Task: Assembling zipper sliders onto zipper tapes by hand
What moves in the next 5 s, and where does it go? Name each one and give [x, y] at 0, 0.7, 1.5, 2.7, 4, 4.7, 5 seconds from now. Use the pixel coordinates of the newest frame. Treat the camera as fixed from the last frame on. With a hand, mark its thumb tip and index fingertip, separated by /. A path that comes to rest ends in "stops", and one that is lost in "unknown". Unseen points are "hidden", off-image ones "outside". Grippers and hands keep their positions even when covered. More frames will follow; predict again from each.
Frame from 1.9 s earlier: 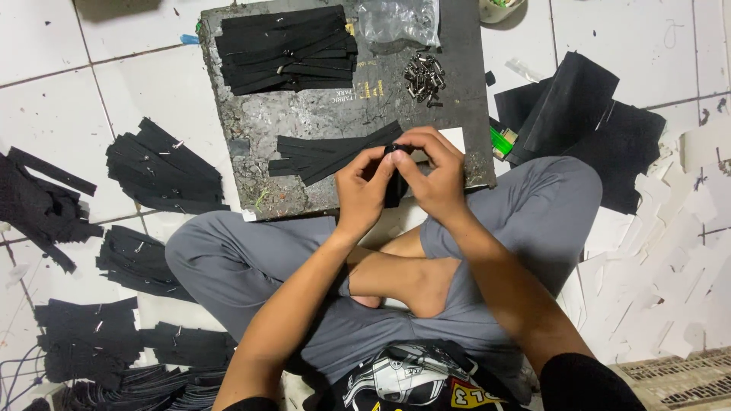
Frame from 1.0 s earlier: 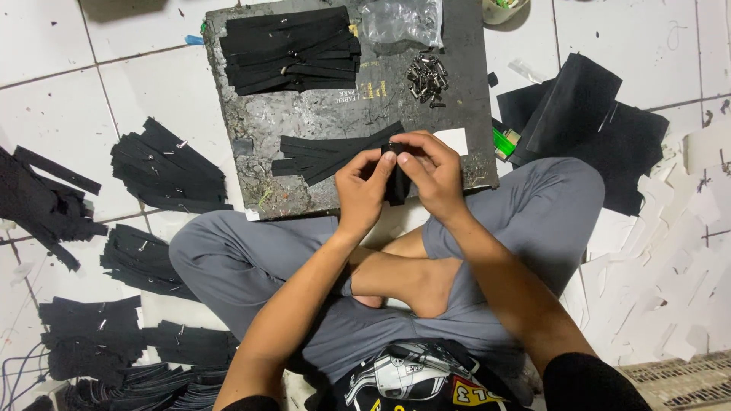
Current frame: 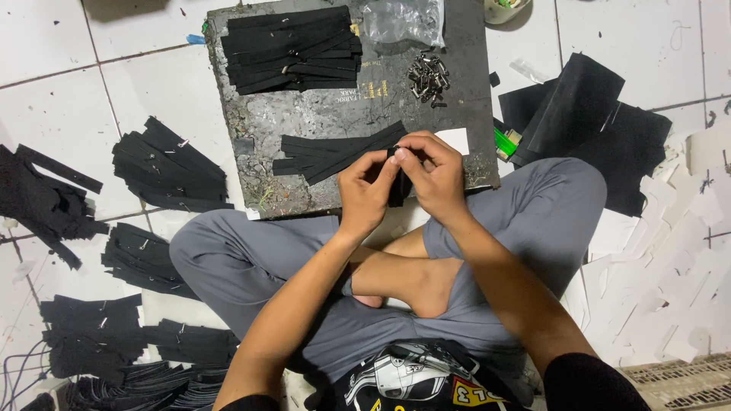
right hand: [400, 150]/[396, 151] [403, 149]/[400, 143] [401, 154]/[400, 149] [396, 156]/[397, 147] [400, 155]/[399, 152] [398, 155]/[398, 141] [424, 137]/[419, 125]

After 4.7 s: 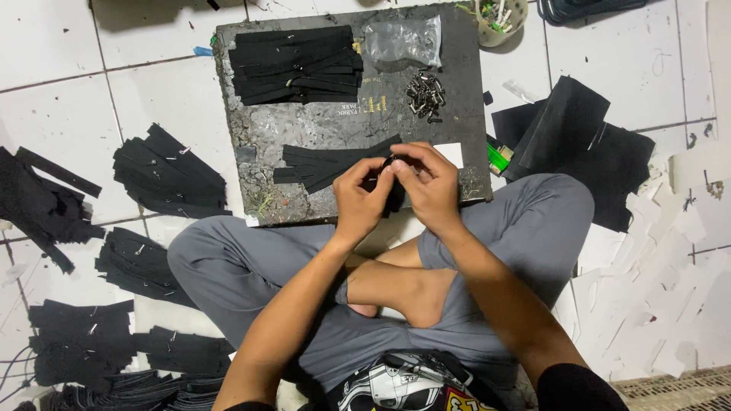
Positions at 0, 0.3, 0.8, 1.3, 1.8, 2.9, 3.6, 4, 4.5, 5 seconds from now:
small metal zipper slider: hidden [410, 145] [420, 146] [411, 155] [403, 160] [400, 166] [401, 162] [398, 163] stops
right hand: [393, 164]/[392, 151] [417, 148]/[413, 137] [429, 145]/[419, 134] [422, 153]/[415, 150] [412, 160]/[408, 151] [405, 168]/[407, 161] [404, 166]/[407, 156] [402, 165]/[399, 160] [405, 160]/[402, 152] [398, 162]/[398, 150]

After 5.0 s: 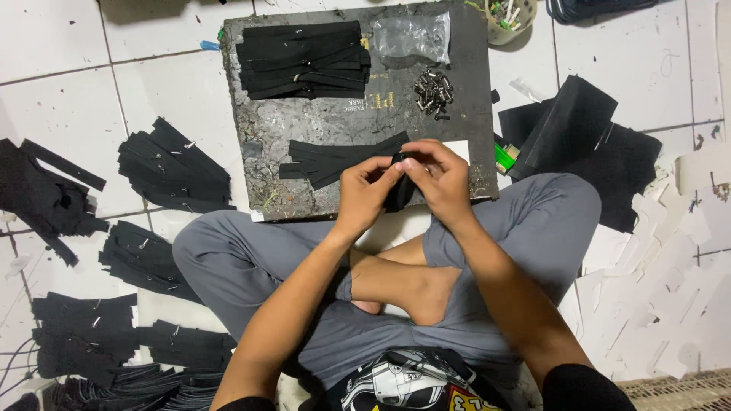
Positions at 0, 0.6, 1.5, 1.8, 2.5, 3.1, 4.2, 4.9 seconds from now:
black zipper tape: [399, 187] [401, 190] [402, 188] [400, 188] [399, 189] [400, 187] [402, 188] [392, 173]
left hand: [401, 168]/[403, 165] [403, 171]/[405, 173] [400, 171]/[403, 175] [397, 170]/[401, 170] [397, 168]/[401, 169] [401, 167]/[402, 169] [394, 168]/[397, 163] [366, 146]/[369, 142]
right hand: [404, 162]/[404, 149] [406, 162]/[403, 162] [404, 163]/[402, 161] [401, 166]/[402, 150] [401, 163]/[400, 157] [402, 163]/[402, 158] [404, 166]/[403, 161] [397, 175]/[393, 166]

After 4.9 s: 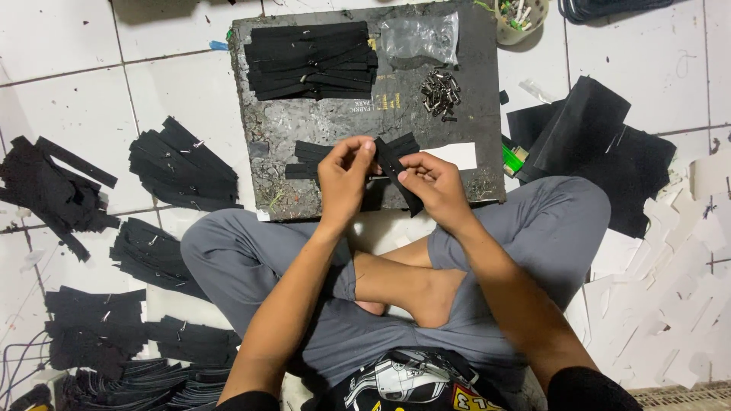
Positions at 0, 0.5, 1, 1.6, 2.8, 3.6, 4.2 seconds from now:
black zipper tape: [396, 174] [385, 161] [383, 161] [367, 146] [316, 76] stops
small metal zipper slider: [399, 171] hidden hidden [374, 149] [320, 77] stops
black zipper tape: hidden hidden hidden hidden [390, 150] [408, 170] [404, 198]
left hand: [371, 146]/[374, 142] [370, 142]/[370, 146] [358, 145]/[362, 153] [318, 133]/[320, 137] [373, 155]/[366, 136] [403, 191]/[404, 174] [404, 168]/[404, 163]
right hand: [401, 175]/[397, 166] [398, 176]/[397, 176] [399, 174]/[396, 174] [416, 162]/[415, 143] [418, 152]/[420, 135] [435, 156]/[432, 149] [412, 171]/[412, 167]

